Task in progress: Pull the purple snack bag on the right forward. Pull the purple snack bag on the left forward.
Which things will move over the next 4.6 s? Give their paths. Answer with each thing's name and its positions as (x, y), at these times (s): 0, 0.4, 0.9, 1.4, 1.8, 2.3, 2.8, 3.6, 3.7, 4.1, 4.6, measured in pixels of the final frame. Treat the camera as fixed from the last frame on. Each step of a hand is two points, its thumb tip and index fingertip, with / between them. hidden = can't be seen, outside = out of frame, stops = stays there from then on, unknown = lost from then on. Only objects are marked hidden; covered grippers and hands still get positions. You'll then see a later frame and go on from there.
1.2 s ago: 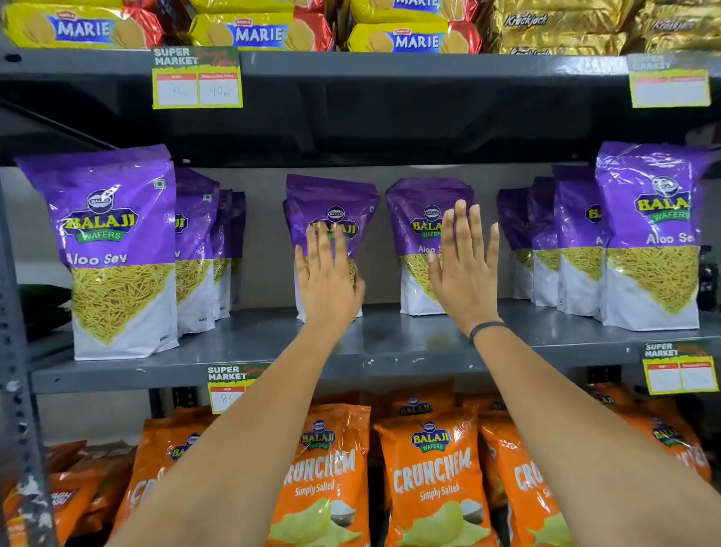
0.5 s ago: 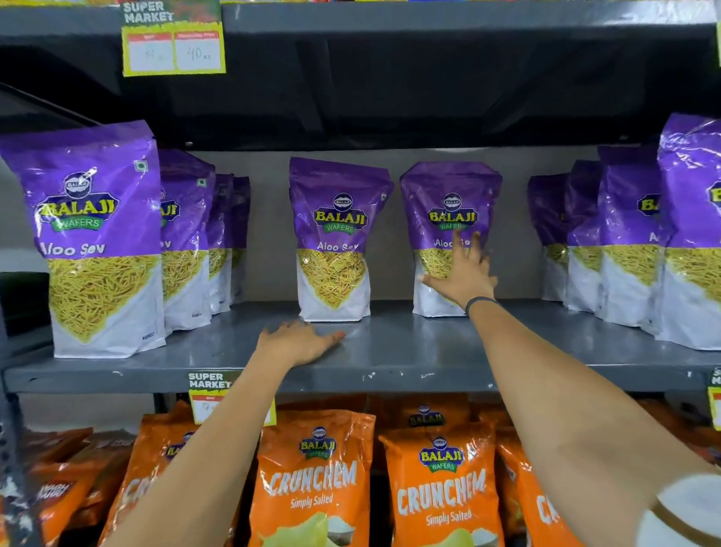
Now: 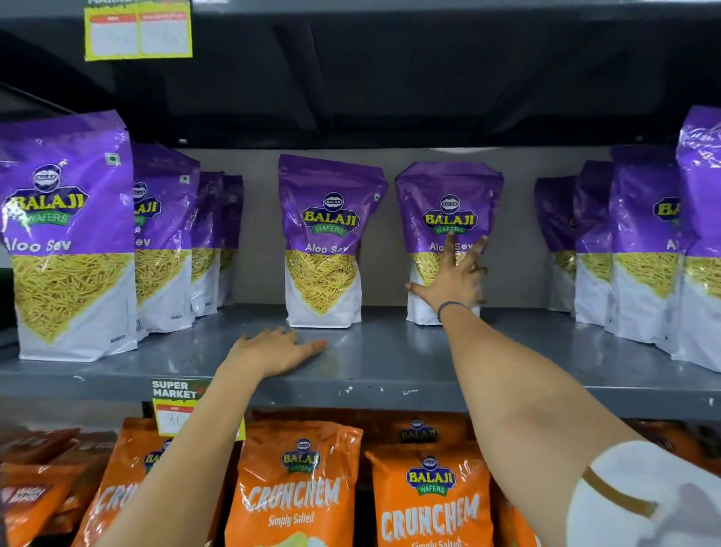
purple Balaji Aloo Sev bag: (448, 240) (453, 242) (459, 242) (472, 241) (483, 240) (491, 239) (493, 240) (499, 240) stops
left hand: (323, 340)/(298, 329) (326, 342)/(303, 329) (327, 341)/(301, 329) (326, 340)/(299, 331) (329, 339)/(301, 336) (328, 338)/(303, 341) (327, 338)/(302, 345) (314, 331)/(294, 331) (298, 324)/(281, 324) (247, 333)/(239, 339) (251, 332)/(250, 338)
right hand: (403, 288)/(452, 234) (411, 291)/(452, 239) (418, 294)/(461, 236) (427, 299)/(474, 237) (436, 304)/(486, 239) (440, 307)/(498, 237) (440, 322)/(513, 258) (415, 299)/(457, 256) (381, 286)/(406, 241) (275, 275)/(319, 226) (287, 293)/(319, 234)

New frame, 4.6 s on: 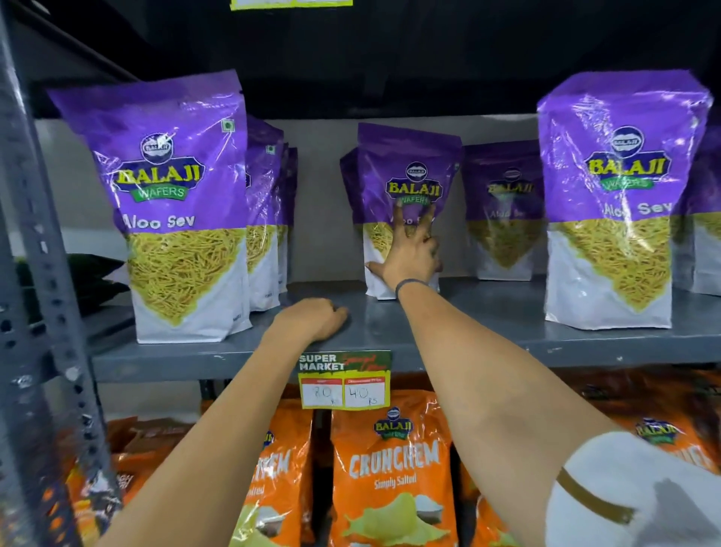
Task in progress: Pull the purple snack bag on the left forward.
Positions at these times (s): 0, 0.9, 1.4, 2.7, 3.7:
purple Balaji Aloo Sev bag: (406, 211) (418, 207) (431, 204) (438, 201) (428, 204)
right hand: (367, 265)/(400, 203) (372, 271)/(411, 202) (380, 279)/(425, 199) (420, 319)/(427, 268) (410, 309)/(414, 264)

